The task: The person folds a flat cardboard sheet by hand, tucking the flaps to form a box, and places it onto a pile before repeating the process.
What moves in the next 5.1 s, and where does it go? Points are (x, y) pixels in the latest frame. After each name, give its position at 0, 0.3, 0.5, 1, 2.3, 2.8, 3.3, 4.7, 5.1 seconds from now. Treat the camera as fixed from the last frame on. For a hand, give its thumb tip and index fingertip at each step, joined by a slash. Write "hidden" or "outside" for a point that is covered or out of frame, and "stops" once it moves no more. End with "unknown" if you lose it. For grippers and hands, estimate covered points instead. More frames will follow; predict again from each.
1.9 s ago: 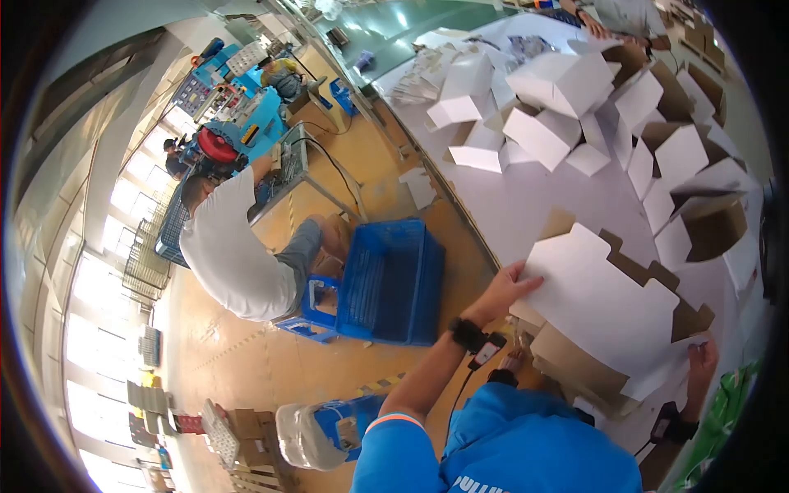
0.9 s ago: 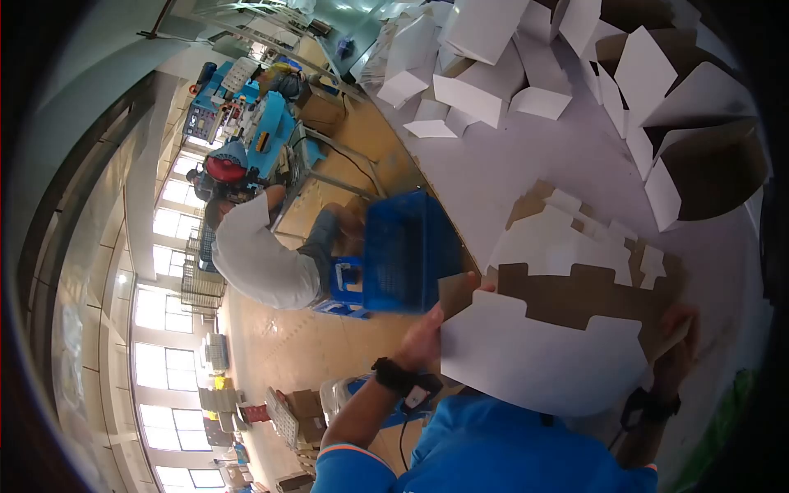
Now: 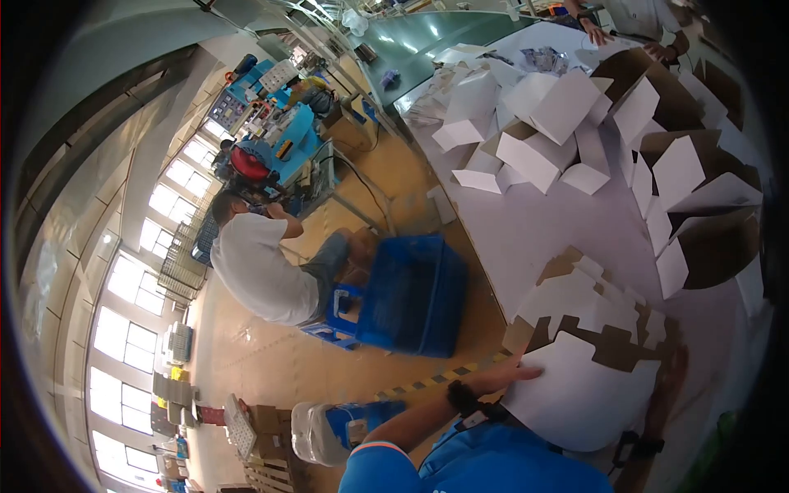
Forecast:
white cardboard box blank: (586, 385) (584, 386) (584, 386) (585, 385) (594, 378) (590, 388) (582, 403) (576, 417) (570, 424)
left hand: (538, 370)/(542, 348) (546, 361)/(546, 327) (548, 360)/(550, 316) (553, 358)/(558, 314) (533, 357)/(538, 298) (529, 382)/(550, 325) (524, 400)/(544, 318) (511, 381)/(545, 345) (509, 386)/(540, 353)
right hand: (670, 374)/(684, 349) (642, 410)/(679, 373) (638, 412)/(683, 365) (641, 422)/(675, 373) (638, 436)/(688, 375) (694, 403)/(707, 363) (633, 415)/(643, 378) (654, 414)/(640, 404) (612, 433)/(605, 410)

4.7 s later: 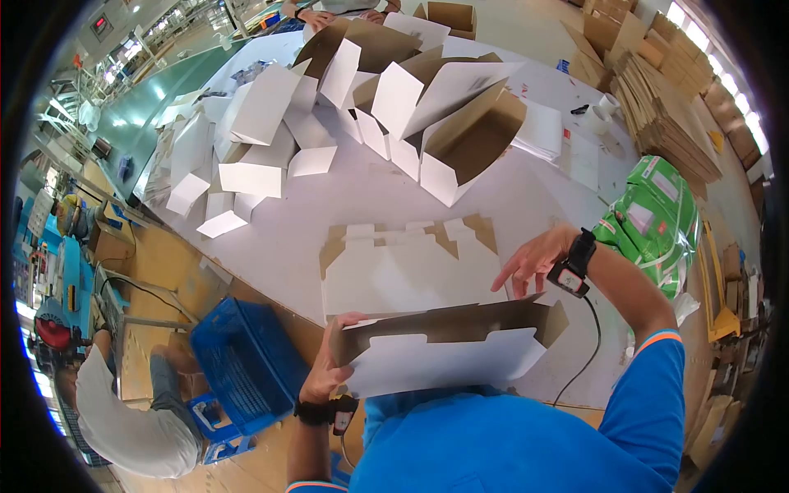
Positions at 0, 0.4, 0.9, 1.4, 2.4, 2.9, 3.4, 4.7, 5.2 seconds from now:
white cardboard box blank: (444, 349) (446, 358) (448, 359) (443, 357) (451, 341) (435, 334) (434, 332) (414, 344) (433, 335)
left hand: (354, 371)/(357, 320) (359, 376)/(359, 329) (379, 383)/(365, 319) (385, 390)/(358, 321) (377, 373)/(357, 336) (359, 344)/(356, 338) (380, 362)/(383, 338) (373, 374)/(345, 304) (358, 389)/(299, 305)
right hand: (516, 286)/(497, 291) (494, 330)/(470, 320) (493, 342)/(471, 330) (490, 343)/(471, 333) (531, 313)/(509, 310) (515, 316)/(509, 315) (496, 337)/(490, 320) (495, 356)/(482, 321) (540, 355)/(520, 279)

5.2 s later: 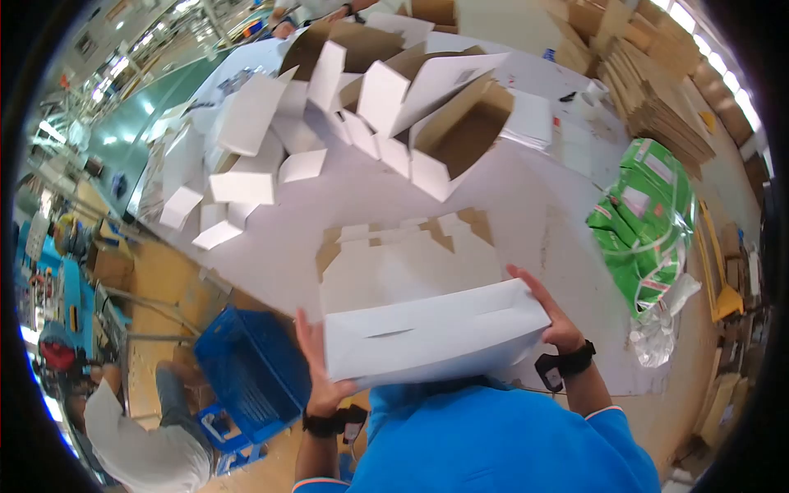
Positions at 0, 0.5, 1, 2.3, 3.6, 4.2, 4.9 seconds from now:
white cardboard box blank: (432, 333) (458, 350) (281, 289) (374, 174) (387, 179) stops
white cardboard box blank: (409, 265) (409, 265) (409, 265) (409, 265) (482, 324) (498, 326) (498, 328)
left hand: (360, 391)/(297, 311) (356, 403)/(306, 314) (284, 358)/(306, 335) (389, 244)/(404, 256) (419, 355)/(395, 343) (443, 368)/(413, 356) (439, 361)/(408, 350)
right hand: (541, 346)/(517, 271) (541, 377)/(532, 305) (522, 327)/(525, 294) (498, 300)/(506, 276) (554, 326)/(562, 308) (544, 306)/(548, 279) (546, 278)/(551, 273)

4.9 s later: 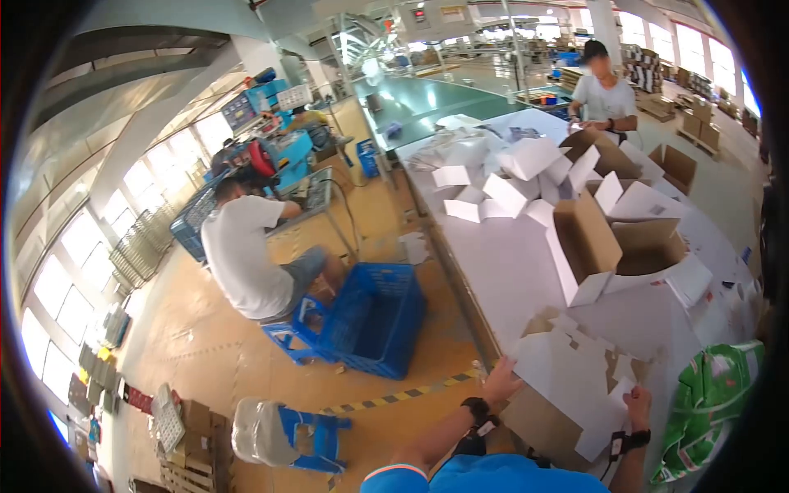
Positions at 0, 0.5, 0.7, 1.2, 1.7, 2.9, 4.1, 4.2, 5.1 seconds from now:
white cardboard box blank: (573, 388) (555, 404) (560, 415) (580, 420) (586, 388) (600, 396) (583, 420) (580, 424) (582, 427)
left hand: (521, 380)/(512, 356) (496, 381)/(514, 359) (495, 392)/(520, 376) (535, 362)/(538, 356) (564, 328)/(567, 327) (564, 386)/(571, 337) (544, 388)/(562, 353) (544, 389)/(561, 356) (545, 408)/(566, 381)
right hand: (625, 399)/(631, 397) (639, 411)/(643, 402) (644, 410)/(653, 404) (670, 422)/(663, 413) (639, 412)/(653, 399) (669, 375)/(674, 347) (634, 417)/(620, 422) (626, 421)/(610, 427) (602, 429)/(588, 412)

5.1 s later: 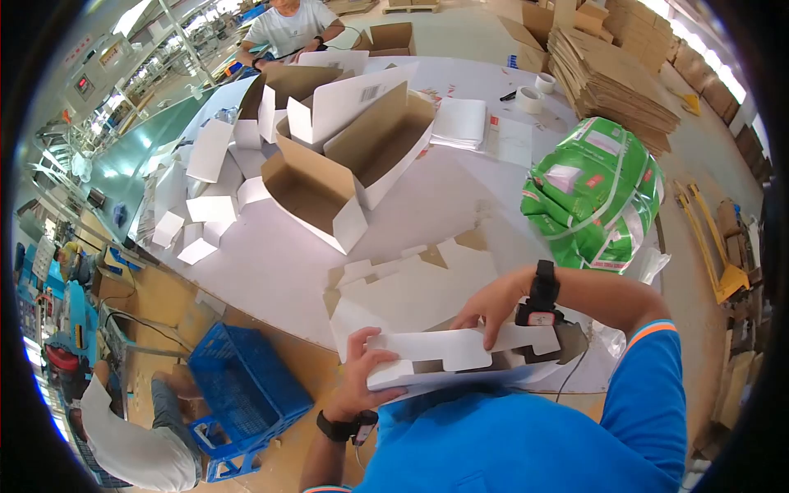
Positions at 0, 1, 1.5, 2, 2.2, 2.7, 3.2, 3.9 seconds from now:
white cardboard box blank: (462, 360) (425, 336) (417, 339) (409, 348) stops
left hand: (404, 393)/(395, 356) (374, 374)/(359, 343) (365, 370)/(352, 350) (350, 359)/(349, 355) (355, 358)/(355, 347) (377, 388)/(370, 359) (372, 388)/(369, 362) (361, 392)/(336, 336)
right hand: (484, 350)/(454, 342) (498, 300)/(495, 298) (476, 316)/(476, 313) (475, 331)/(473, 323) (470, 335)/(465, 320) (473, 367)/(460, 337) (476, 367)/(457, 343) (472, 361)/(463, 318)

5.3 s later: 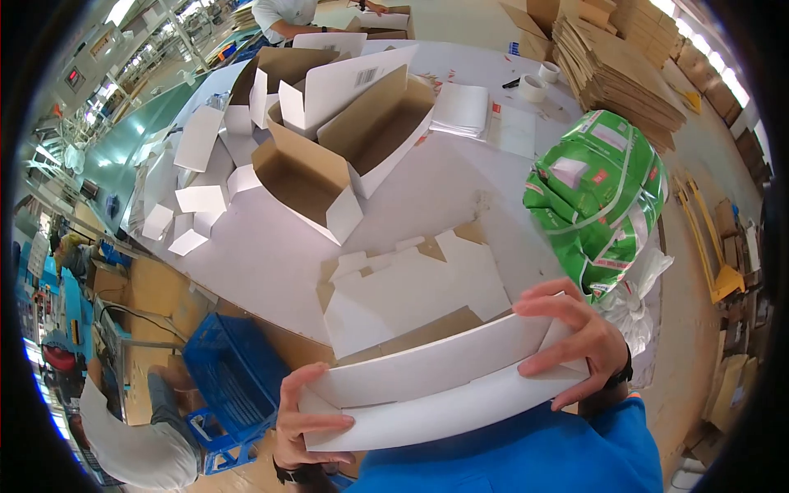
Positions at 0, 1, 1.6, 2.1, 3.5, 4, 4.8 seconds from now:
white cardboard box blank: (441, 388) (202, 338) (270, 221) (295, 177) (286, 149) stops
white cardboard box blank: (413, 296) (413, 296) (413, 296) (413, 296) (403, 304) (411, 341) (442, 441)
left hand: (357, 467)/(337, 411) (241, 392)/(257, 359) (270, 300)/(291, 276) (284, 236)/(319, 229) (366, 341)/(337, 326) (337, 348)/(316, 336) (343, 399)/(340, 377)
right hand: (553, 410)/(531, 372) (538, 277)/(527, 238) (485, 308)/(481, 280) (499, 317)/(500, 290) (465, 266)/(462, 228) (503, 259)/(501, 247) (531, 300)/(525, 285)

